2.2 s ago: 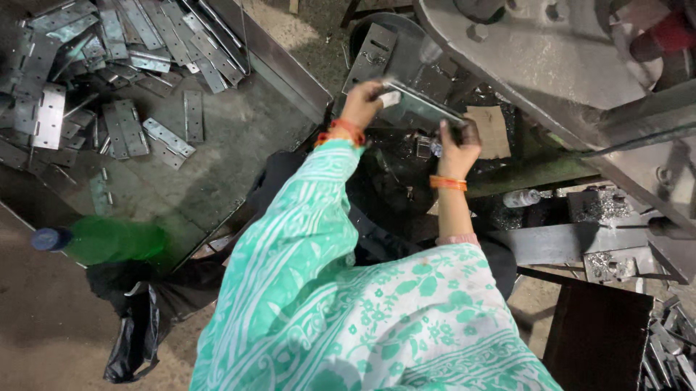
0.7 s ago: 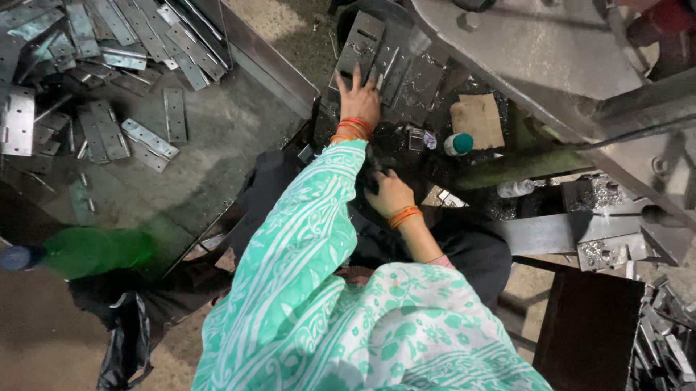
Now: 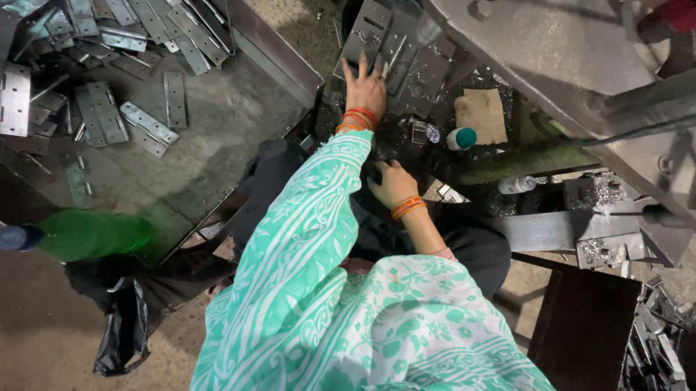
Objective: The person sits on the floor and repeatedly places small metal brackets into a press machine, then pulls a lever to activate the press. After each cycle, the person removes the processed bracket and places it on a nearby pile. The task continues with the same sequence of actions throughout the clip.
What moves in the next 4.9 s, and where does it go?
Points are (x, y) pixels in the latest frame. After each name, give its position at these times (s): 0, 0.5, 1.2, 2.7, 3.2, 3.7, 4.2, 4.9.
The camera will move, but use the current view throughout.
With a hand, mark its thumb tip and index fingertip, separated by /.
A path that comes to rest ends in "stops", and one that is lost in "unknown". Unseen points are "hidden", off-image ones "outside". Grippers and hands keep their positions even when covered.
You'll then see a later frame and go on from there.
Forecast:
dark press lever with black handle: (376, 161) (372, 174) (371, 176) (374, 179) (384, 150) (381, 143) (372, 142) (369, 144)
steel hinge bracket: (396, 60) (397, 56) (402, 51) (411, 37) (308, 35) hidden hidden hidden
steel hinge bracket: (149, 125) (149, 125) (149, 125) (149, 125) (149, 125) (142, 116) (221, 143) (203, 141)
left hand: (383, 83)/(384, 62) (383, 83)/(384, 65) (393, 82)/(394, 66) (395, 68)/(398, 49) (325, 54)/(315, 24) (177, 130)/(162, 127) (243, 153)/(235, 145) (212, 135)/(190, 130)
right hand: (369, 182)/(376, 167) (361, 202)/(362, 181) (357, 203)/(364, 184) (367, 194)/(365, 181) (381, 170)/(386, 157) (387, 171)/(392, 156) (375, 172)/(380, 159) (368, 180)/(371, 168)

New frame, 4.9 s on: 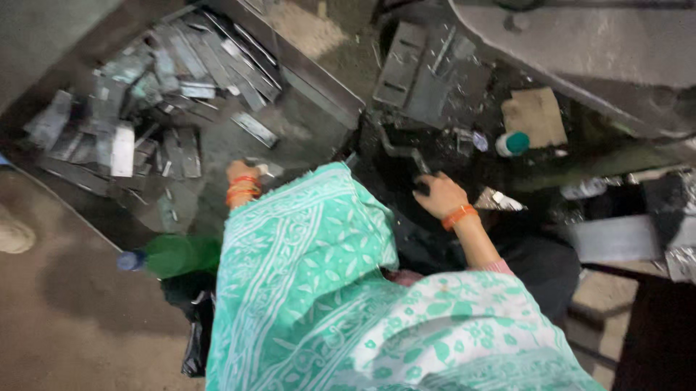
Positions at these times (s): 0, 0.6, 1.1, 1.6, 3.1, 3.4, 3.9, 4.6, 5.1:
dark press lever with black handle: (414, 159) (416, 159) (421, 166) (421, 178) (428, 173) (420, 188) (426, 176) (426, 172) (421, 165)
steel hinge bracket: (261, 171) (319, 120) (430, 98) (433, 83) (444, 60) (444, 61) (446, 50) (440, 56) (426, 103)
left hand: (268, 164)/(250, 160) (321, 132)/(328, 117) (412, 127)/(420, 102) (422, 122)/(426, 99) (439, 85)/(439, 75) (434, 95)/(433, 85) (437, 82)/(435, 65) (429, 93)/(432, 71) (414, 127)/(418, 107)
right hand: (416, 195)/(418, 182) (416, 194)/(418, 181) (416, 197)/(419, 183) (415, 212)/(418, 190) (419, 198)/(425, 184) (409, 215)/(413, 197) (418, 202)/(422, 187) (417, 195)/(422, 184) (415, 189)/(423, 169)

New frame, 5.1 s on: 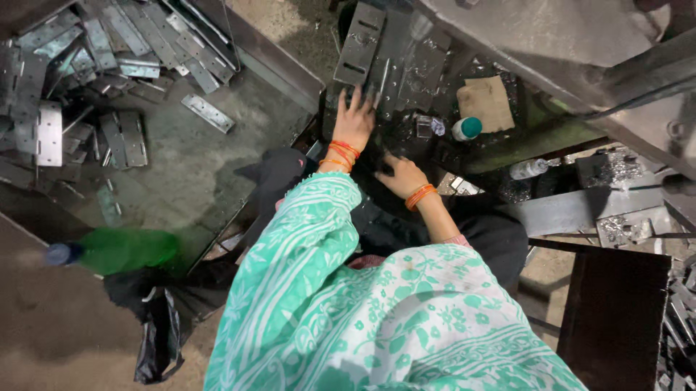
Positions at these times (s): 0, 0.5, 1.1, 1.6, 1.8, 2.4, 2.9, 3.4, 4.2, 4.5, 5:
dark press lever with black handle: (381, 150) (387, 157) (387, 157) (380, 173) (380, 172) (380, 172) (386, 158) (382, 172) (382, 171) (384, 153) (381, 141)
steel hinge bracket: (384, 87) (409, 116) (385, 80) (390, 75) (390, 73) (394, 59) (399, 50) (398, 52) (403, 34) (291, 59) hidden
left hand: (373, 113)/(377, 93) (388, 112)/(379, 104) (378, 120)/(375, 93) (383, 106)/(383, 82) (383, 103)/(380, 84) (388, 88)/(384, 74) (395, 75)/(390, 65) (394, 81)/(392, 61) (397, 62)/(392, 47) (308, 59)/(295, 38) (240, 119)/(210, 104)
right hand: (376, 174)/(383, 155) (418, 130)/(425, 115) (382, 127)/(383, 102) (373, 207)/(374, 185) (372, 206)/(373, 187) (370, 203)/(376, 184) (379, 180)/(386, 165) (375, 195)/(376, 183) (373, 200)/(377, 183) (388, 175)/(391, 160) (394, 172)/(395, 157)

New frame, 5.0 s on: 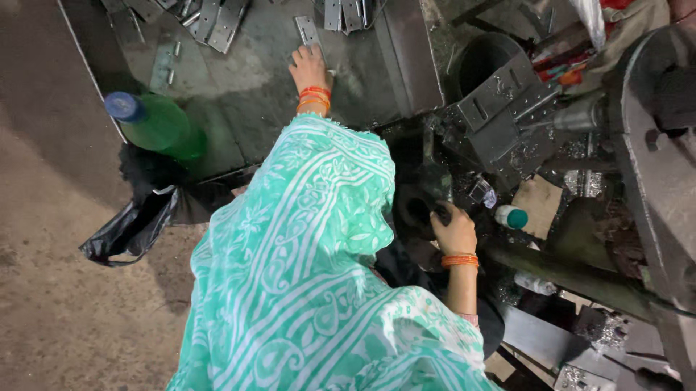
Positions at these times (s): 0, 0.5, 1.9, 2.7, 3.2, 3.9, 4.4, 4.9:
dark press lever with black handle: (443, 182) (443, 181) (436, 181) (438, 185) (417, 201) (425, 200) (432, 197) (421, 204)
steel hinge bracket: (309, 35) (312, 44) (430, 85) (475, 131) (487, 129) (502, 117) (507, 114) (514, 113)
left hand: (331, 70)/(315, 38) (306, 72)/(303, 60) (414, 97)/(418, 60) (443, 160)/(452, 143) (459, 147)/(476, 131) (478, 136)/(479, 124) (484, 132)/(495, 117) (492, 134)/(496, 120)
right hand: (432, 214)/(440, 202) (430, 211)/(442, 199) (415, 210)/(426, 198) (413, 208)/(424, 196) (394, 222)/(408, 207) (402, 218)/(415, 206) (412, 211)/(423, 199) (393, 216)/(408, 205)

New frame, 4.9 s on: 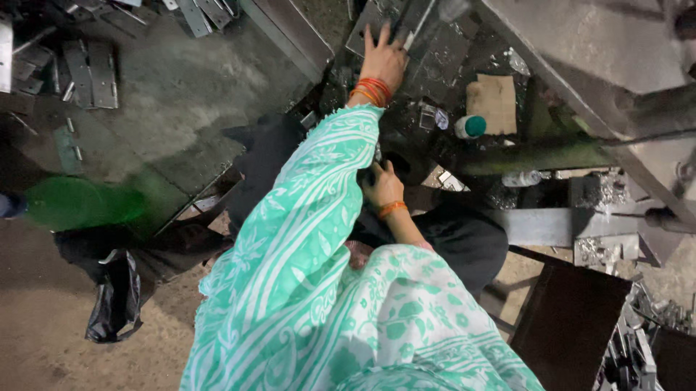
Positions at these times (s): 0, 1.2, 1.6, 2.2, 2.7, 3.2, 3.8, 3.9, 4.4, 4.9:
dark press lever with black handle: (377, 154) (385, 140) (382, 134) (386, 140) (386, 140) (380, 152) (383, 142) (383, 135) (377, 151) (377, 157)
steel hinge bracket: (420, 24) (420, 16) (398, 65) (406, 98) (408, 59) (407, 48) (405, 44) (408, 36) (412, 30) (420, 21)
left hand: (410, 55)/(409, 40) (402, 62)/(408, 39) (378, 94)/(381, 79) (386, 84)/(384, 75) (381, 80)/(387, 46) (391, 80)/(398, 56) (391, 74)/(391, 60) (397, 66)/(395, 51) (395, 62)/(399, 42) (404, 55)/(407, 41)
right hand: (359, 178)/(369, 161) (374, 160)/(378, 149) (374, 156)/(382, 143) (424, 117)/(434, 98) (397, 96)/(399, 67) (370, 177)/(379, 156) (371, 172)/(380, 154) (376, 158)/(388, 137) (363, 178)/(367, 160) (356, 183)/(369, 167)

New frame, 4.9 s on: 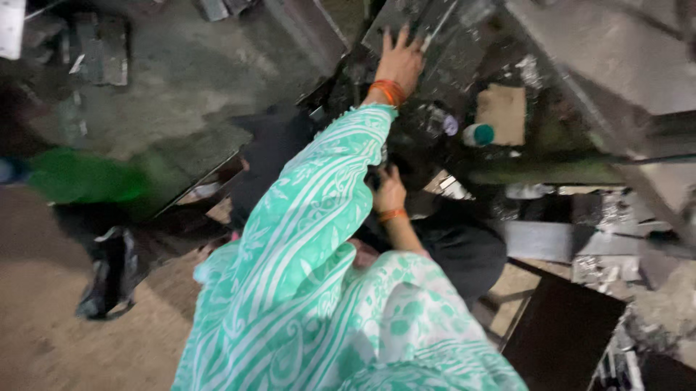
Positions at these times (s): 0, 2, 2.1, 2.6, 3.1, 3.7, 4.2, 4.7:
dark press lever with black handle: (383, 157) (404, 127) (404, 128) (395, 122) (391, 123) (390, 131) (379, 155) (388, 142)
steel hinge bracket: (112, 50) (189, 44) (222, 50) (254, 78) (355, 20) (431, 54) (428, 48) (429, 41)
left hand: (420, 58)/(424, 44) (197, 55)/(197, 47) (224, 63)/(223, 57) (266, 84)/(263, 70) (351, 55)/(345, 37) (408, 102)/(425, 68) (411, 93)/(416, 58) (406, 71)/(405, 60)
right hand: (360, 182)/(374, 167) (407, 155)/(413, 141) (406, 155)/(412, 141) (396, 151)/(404, 137) (385, 154)/(393, 140) (381, 159)/(390, 148) (361, 181)/(368, 163) (373, 168)/(385, 151)

